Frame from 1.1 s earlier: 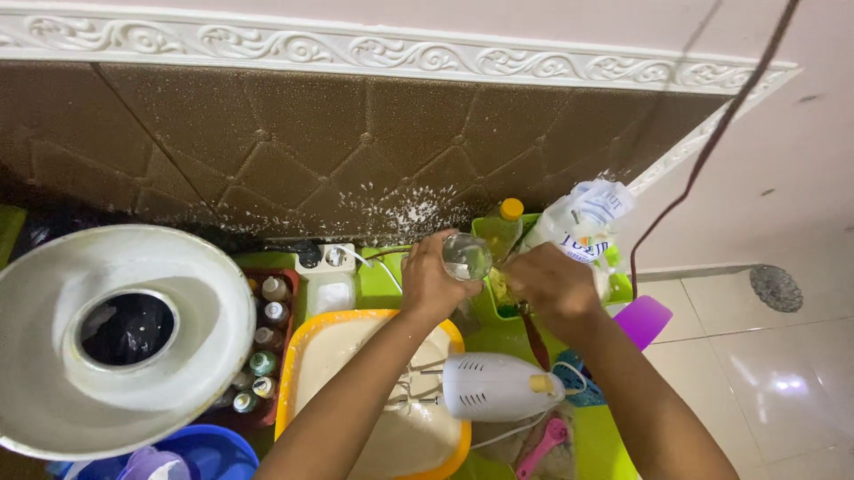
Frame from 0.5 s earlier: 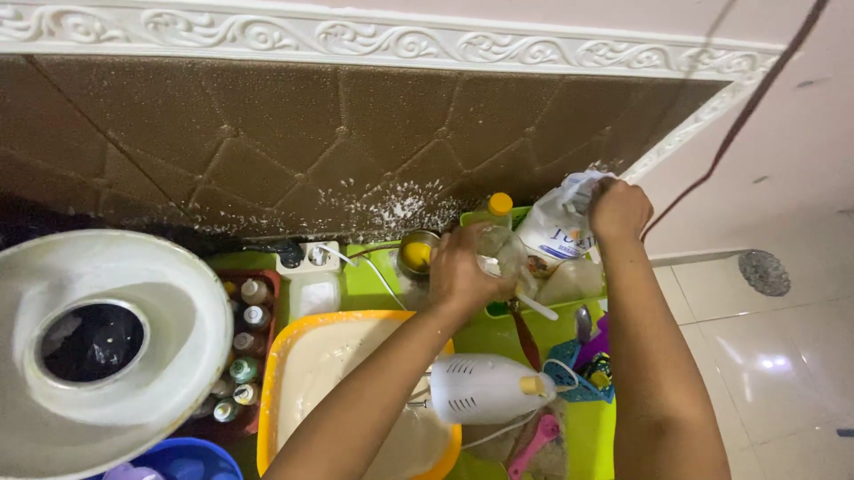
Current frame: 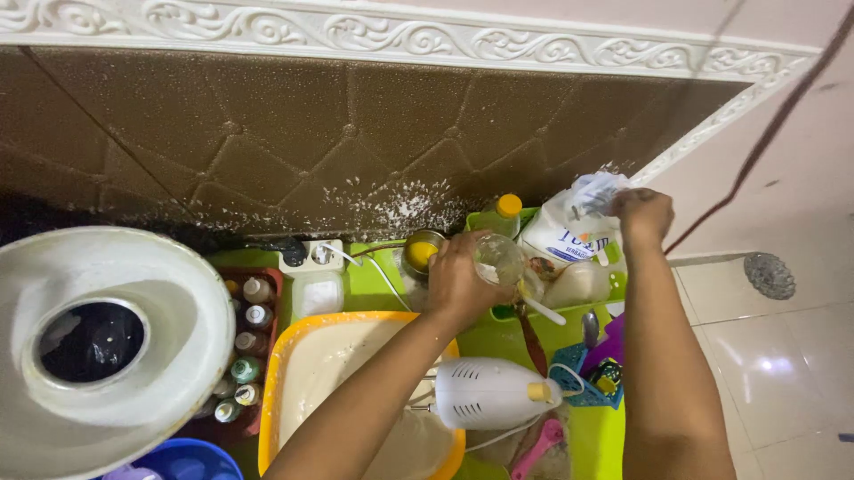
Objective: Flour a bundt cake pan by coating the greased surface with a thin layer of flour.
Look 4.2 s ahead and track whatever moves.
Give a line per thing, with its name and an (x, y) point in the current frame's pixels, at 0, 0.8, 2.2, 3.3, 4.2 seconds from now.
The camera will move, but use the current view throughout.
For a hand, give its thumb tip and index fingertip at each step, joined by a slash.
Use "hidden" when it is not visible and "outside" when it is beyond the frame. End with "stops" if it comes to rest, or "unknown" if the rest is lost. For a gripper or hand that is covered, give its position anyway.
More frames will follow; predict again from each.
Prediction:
clear drinking glass: (496, 260) (496, 263) (461, 258) (469, 262) (449, 255)
metal spoon: hidden (629, 186) hidden (666, 193) hidden
left hand: (517, 293)/(487, 236) (508, 298)/(485, 236) (474, 284)/(449, 234) (483, 292)/(456, 238) (465, 283)/(436, 232)
right hand: (624, 196)/(617, 200) (706, 173)/(692, 171) (599, 203)/(598, 206) (733, 195)/(715, 187) (492, 258)/(489, 280)

